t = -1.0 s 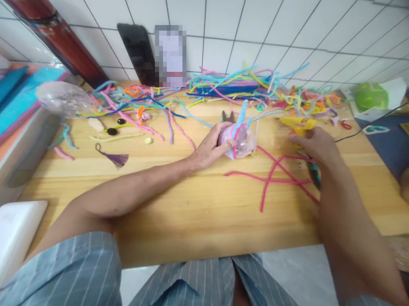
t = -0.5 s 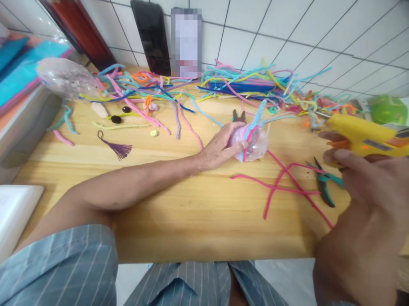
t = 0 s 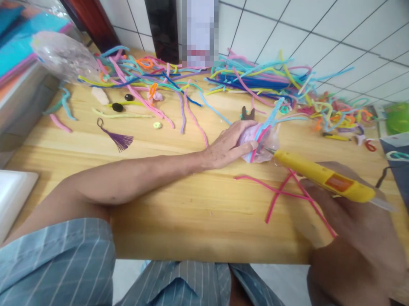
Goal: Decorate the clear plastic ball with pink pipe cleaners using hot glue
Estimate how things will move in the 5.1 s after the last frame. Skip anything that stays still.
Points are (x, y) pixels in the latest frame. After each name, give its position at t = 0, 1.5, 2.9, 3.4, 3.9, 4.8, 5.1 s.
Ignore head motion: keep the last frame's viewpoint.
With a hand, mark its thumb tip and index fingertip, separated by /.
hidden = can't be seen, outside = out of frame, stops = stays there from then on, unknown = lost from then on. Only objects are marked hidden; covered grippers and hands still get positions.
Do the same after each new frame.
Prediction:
yellow hot glue gun: hidden (305, 172) (372, 157) (363, 162) stops
pink pipe cleaner: (275, 190) (275, 190) (275, 190) (275, 190) (260, 178) (292, 145) (283, 149)
left hand: (260, 146)/(259, 126) (260, 145)/(263, 127) (265, 161)/(260, 126) stops

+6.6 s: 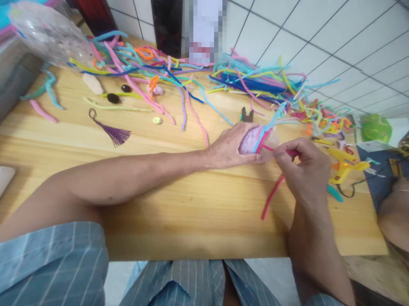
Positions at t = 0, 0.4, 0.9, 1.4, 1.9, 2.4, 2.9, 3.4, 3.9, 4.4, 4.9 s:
clear plastic ball with blue ears: (260, 142) (260, 142) (260, 143) (259, 144) (258, 144) (258, 145) (258, 145) (258, 146) (266, 145) (278, 149) (290, 152)
pink pipe cleaner: (272, 150) (272, 151) (272, 152) (273, 152) (275, 153) (276, 154) (284, 156) (280, 156) (297, 164) (314, 172) (342, 180)
left hand: (266, 162)/(261, 128) (265, 162)/(262, 128) (265, 161)/(261, 128) (265, 149)/(261, 129) (266, 151)/(259, 128) (265, 151)/(256, 131) (265, 151)/(256, 132) (266, 153)/(257, 131) (277, 157)/(265, 123) (274, 154)/(268, 123) (286, 154)/(279, 125)
right hand: (273, 148)/(277, 156) (275, 151)/(276, 157) (274, 152)/(276, 156) (274, 151)/(276, 157) (273, 151)/(278, 156) (268, 153)/(273, 157) (265, 152)/(273, 157) (266, 153)/(272, 157) (278, 157)/(281, 162) (293, 162)/(292, 170) (315, 168)/(306, 176)

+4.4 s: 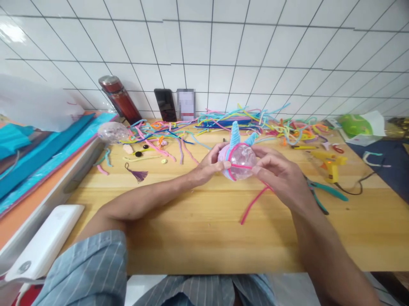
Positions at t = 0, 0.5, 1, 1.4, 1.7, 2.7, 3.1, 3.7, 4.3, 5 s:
clear plastic ball with blue ears: (239, 162) (241, 161) (233, 143) (232, 126) (233, 128) (231, 130) stops
pink pipe cleaner: (252, 169) (259, 169) (254, 151) (251, 142) (253, 140) (248, 140) stops
left hand: (231, 165)/(233, 146) (229, 162)/(235, 146) (218, 143)/(229, 126) (216, 125)/(226, 113) (217, 128)/(227, 115) (212, 127)/(227, 116) (212, 128)/(229, 116) (212, 131)/(226, 115) (210, 132)/(223, 117) (210, 130)/(222, 114)
right hand: (250, 167)/(255, 174) (257, 167)/(263, 175) (253, 151)/(258, 158) (250, 140)/(257, 150) (252, 137)/(258, 146) (247, 138)/(252, 143) (246, 138)/(253, 142) (245, 139)/(252, 142) (246, 140)/(251, 143) (247, 140)/(254, 144)

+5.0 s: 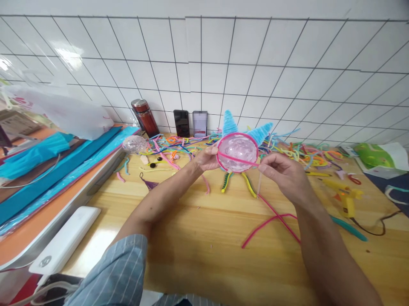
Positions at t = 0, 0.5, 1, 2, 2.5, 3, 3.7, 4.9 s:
clear plastic ball with blue ears: (238, 152) (239, 153) (238, 152) (240, 153) (240, 153) (242, 154) (254, 167) (248, 180)
pink pipe cleaner: (256, 165) (257, 165) (258, 165) (257, 165) (258, 165) (258, 164) (268, 177) (262, 190)
left hand: (220, 151)/(232, 137) (220, 151)/(232, 137) (221, 151)/(235, 137) (220, 151)/(233, 139) (221, 152)/(236, 145) (225, 154)/(239, 141) (238, 170)/(252, 157) (235, 184)/(243, 174)
right hand: (254, 166)/(261, 169) (253, 165)/(261, 169) (254, 165)/(263, 170) (251, 166)/(261, 167) (251, 164)/(256, 158) (254, 162)/(252, 154) (265, 174)/(263, 164) (258, 186)/(258, 176)

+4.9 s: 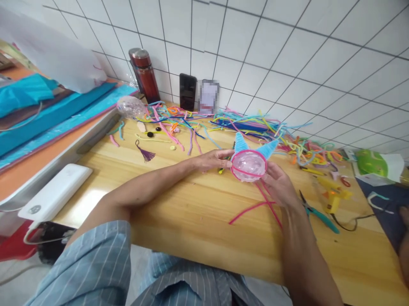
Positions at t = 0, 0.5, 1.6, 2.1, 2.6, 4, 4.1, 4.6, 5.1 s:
clear plastic ball with blue ears: (249, 166) (250, 164) (249, 163) (247, 163) (242, 164) (241, 164) (241, 163) (241, 160) (238, 152)
pink pipe cleaner: (259, 177) (261, 173) (260, 173) (258, 174) (253, 174) (252, 175) (252, 175) (253, 171) (267, 165)
left hand: (236, 166)/(245, 158) (236, 163)/(245, 154) (237, 164)/(245, 152) (237, 165)/(242, 155) (234, 169)/(245, 154) (241, 172)/(242, 153) (242, 171)/(241, 152) (244, 170)/(238, 150) (241, 160)/(235, 139)
right hand: (258, 173)/(258, 163) (258, 172)/(257, 163) (257, 170)/(257, 163) (256, 171)/(256, 164) (251, 172)/(253, 163) (249, 172)/(252, 163) (250, 172)/(252, 160) (252, 170)/(256, 171) (250, 169)/(252, 168)

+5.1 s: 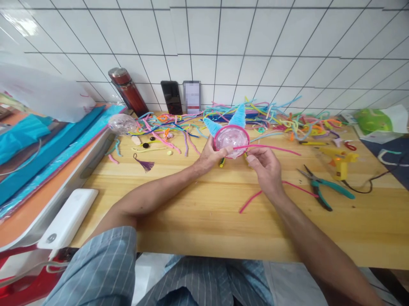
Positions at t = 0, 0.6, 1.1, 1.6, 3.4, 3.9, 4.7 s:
clear plastic ball with blue ears: (231, 141) (237, 148) (237, 149) (245, 146) (250, 147) (251, 145) (241, 149)
pink pipe cleaner: (262, 146) (255, 153) (256, 152) (261, 152) (262, 153) (265, 150) (262, 149)
left hand: (235, 147)/(227, 130) (239, 159)/(229, 140) (241, 158)/(229, 141) (246, 168)/(237, 143) unknown
right hand: (246, 154)/(249, 154) (250, 152)/(246, 147) (251, 150)/(246, 148) (260, 147)/(252, 142) (263, 147)/(261, 144) (264, 146)/(259, 143) (251, 150)/(249, 147)

